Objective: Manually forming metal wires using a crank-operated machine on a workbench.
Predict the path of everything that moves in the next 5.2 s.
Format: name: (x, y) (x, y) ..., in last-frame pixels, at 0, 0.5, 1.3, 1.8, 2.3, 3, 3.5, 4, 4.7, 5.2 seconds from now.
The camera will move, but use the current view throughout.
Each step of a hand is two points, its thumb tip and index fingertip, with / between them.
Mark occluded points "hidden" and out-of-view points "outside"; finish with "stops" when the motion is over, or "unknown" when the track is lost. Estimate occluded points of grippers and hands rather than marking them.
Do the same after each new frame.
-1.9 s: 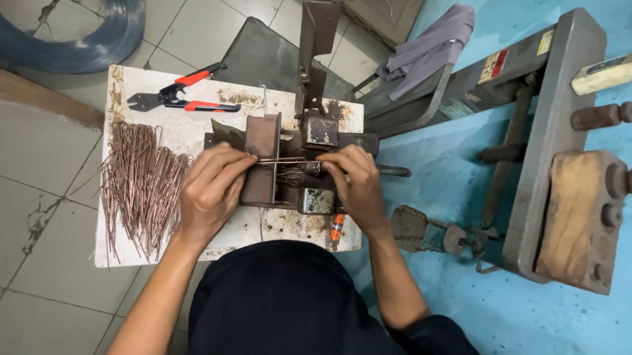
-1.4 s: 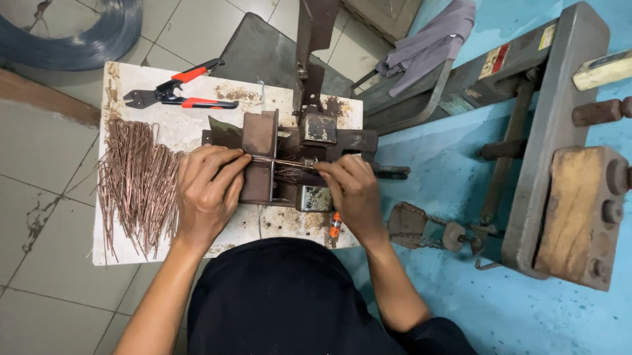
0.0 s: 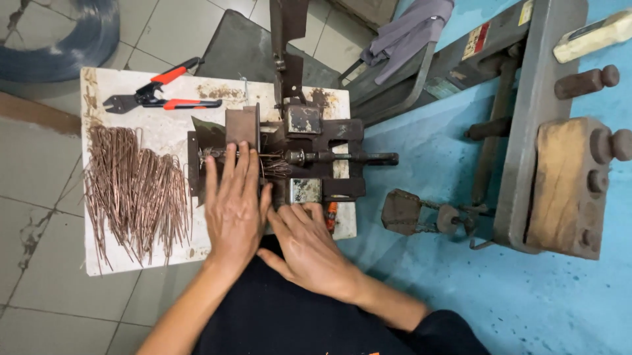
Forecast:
black metal crank handle: (381, 159) (381, 159) (375, 154) (373, 153) (370, 154) (384, 171) (401, 157) (390, 172) (393, 150) (396, 175)
left hand: (265, 182)/(255, 150) (263, 186)/(267, 150) (265, 185)/(265, 149) (260, 185)/(266, 149) (258, 184)/(263, 147) (246, 190)/(259, 147) (251, 186)/(265, 148) (249, 189)/(262, 148) (247, 188)/(268, 147) (265, 182)/(241, 154)
right hand: (258, 251)/(267, 218) (406, 150)/(409, 141) (401, 152)/(367, 143) (401, 152)/(367, 142) (393, 149)/(366, 147) (386, 190)/(390, 186) (415, 148)/(419, 160) (385, 210)/(392, 169) (419, 165)/(405, 155) (408, 207)/(416, 201)

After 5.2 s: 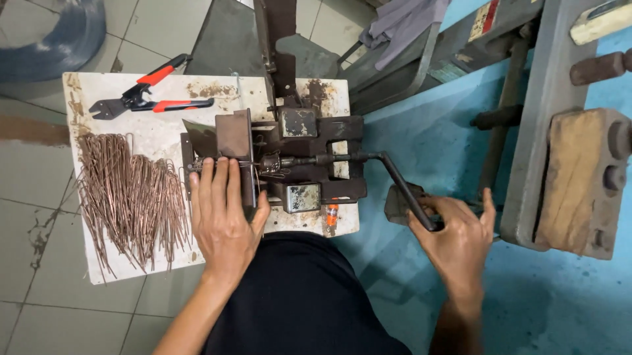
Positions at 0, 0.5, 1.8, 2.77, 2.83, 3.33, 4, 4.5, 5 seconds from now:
black metal crank handle: (400, 183) (407, 153) (405, 135) (405, 179) (407, 171) (403, 155) (402, 154) (422, 154) (421, 150)
hinged metal clamp lever: (276, 18) (276, 18) (276, 18) (276, 18) (276, 18) (276, 18) (276, 18) (276, 18) (292, 101)
left hand: (263, 192)/(237, 165) (264, 192)/(250, 168) (262, 192)/(247, 167) (258, 194)/(248, 169) (258, 194)/(249, 169) (259, 193)/(249, 168) (260, 192)/(250, 167) (273, 138)/(252, 97) unknown
right hand: (413, 211)/(422, 205) (421, 146)/(429, 139) (403, 97)/(414, 84) (413, 205)/(430, 198) (416, 188)/(429, 177) (410, 146)/(429, 141) (414, 144)/(440, 137) (441, 164)/(444, 138) (443, 153)/(447, 136)

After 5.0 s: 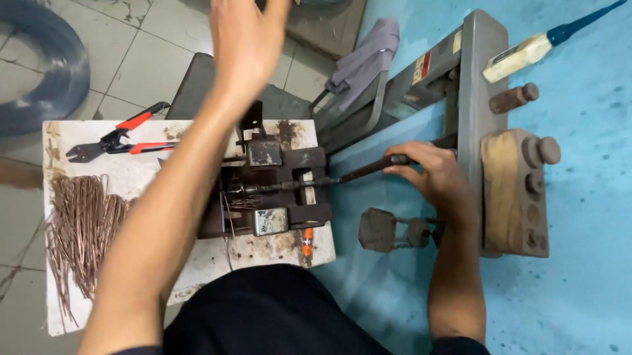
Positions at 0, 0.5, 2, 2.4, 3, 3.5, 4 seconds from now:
black metal crank handle: (367, 170) (363, 164) (335, 154) (353, 213) (335, 176) (371, 183) (340, 177)
hinged metal clamp lever: (256, 136) (269, 189) stops
right hand: (385, 171)/(386, 156) (381, 159)/(379, 145) (338, 129)/(329, 117) (378, 263)/(369, 251) (328, 159)/(322, 151) (412, 195)/(400, 183) (334, 174)/(327, 173)

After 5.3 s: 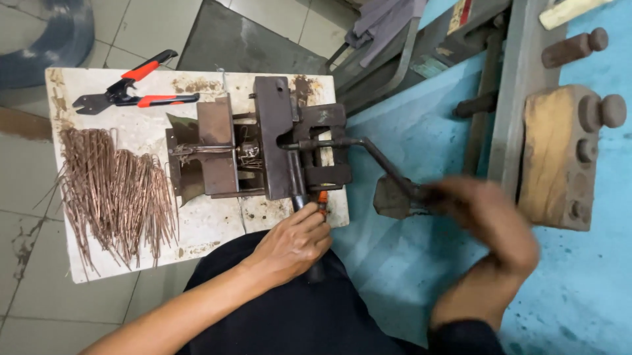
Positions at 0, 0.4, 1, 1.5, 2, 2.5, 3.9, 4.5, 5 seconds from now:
black metal crank handle: (388, 168) (369, 96) (360, 175) (393, 163) (360, 169) (356, 149) (364, 146) stops
hinged metal clamp lever: (281, 150) (283, 150) (283, 148) (282, 151) (292, 137) outside (245, 4) stops
left hand: (329, 230)/(316, 248) (331, 230)/(316, 247) (330, 233)/(317, 241) (329, 227)/(313, 248) (348, 204)/(346, 210) outside (178, 184)/(173, 163) (182, 180)/(180, 160) (211, 170)/(210, 148)
right hand: (457, 201)/(429, 181) (383, 64)/(379, 49) (364, 218)/(363, 207) (439, 190)/(427, 176) (350, 207)/(355, 200) (362, 150)/(356, 155) (250, 154)/(255, 152) (249, 150)/(257, 145) (244, 153)/(255, 157)

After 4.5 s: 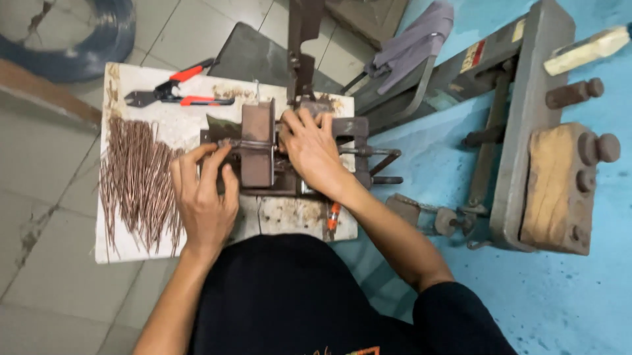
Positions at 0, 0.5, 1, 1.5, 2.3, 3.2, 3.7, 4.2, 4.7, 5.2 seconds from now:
bent copper wire: (256, 145) (265, 149) (323, 114) (290, 144) (291, 137) (254, 146) hidden hidden hidden hidden
bent copper wire: hidden hidden hidden hidden hidden hidden hidden hidden (186, 162) (164, 128)
left hand: (226, 166)/(227, 148) (250, 161)/(253, 141) (246, 147)/(248, 125) (284, 148)/(279, 127) (291, 149)/(288, 125) (221, 154)/(227, 139) (181, 156)/(181, 147) (187, 177)/(183, 170) (191, 172)/(192, 168) (142, 125)/(136, 121)
right hand: (280, 150)/(288, 147) (278, 152)/(286, 157) (312, 130)/(320, 140) (308, 157)/(310, 159) (301, 162)/(302, 160) (288, 170)/(296, 164) (303, 148)/(304, 148) (275, 161)/(279, 144) (272, 162)/(277, 141) (273, 160)/(274, 141)

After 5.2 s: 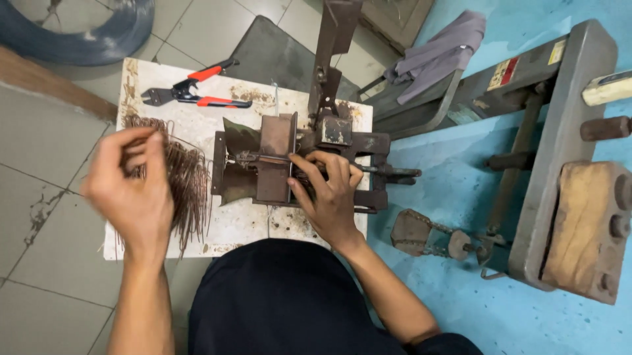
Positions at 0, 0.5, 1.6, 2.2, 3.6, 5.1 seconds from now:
black metal crank handle: (403, 175) (403, 175) (403, 175) (403, 175) (403, 175) (401, 193)
bent copper wire: (180, 141) (283, 156) (276, 161) (290, 164) stops
left hand: (158, 137)/(151, 133) (256, 152)/(252, 145) (257, 163)/(259, 155) (273, 175)/(283, 169) (309, 187)/(298, 164) (282, 184)/(293, 141)
right hand: (290, 178)/(293, 158) (305, 169)/(295, 154) (305, 165)/(297, 167) (297, 170)/(295, 155) (295, 236)/(302, 207) (404, 189)/(402, 180)

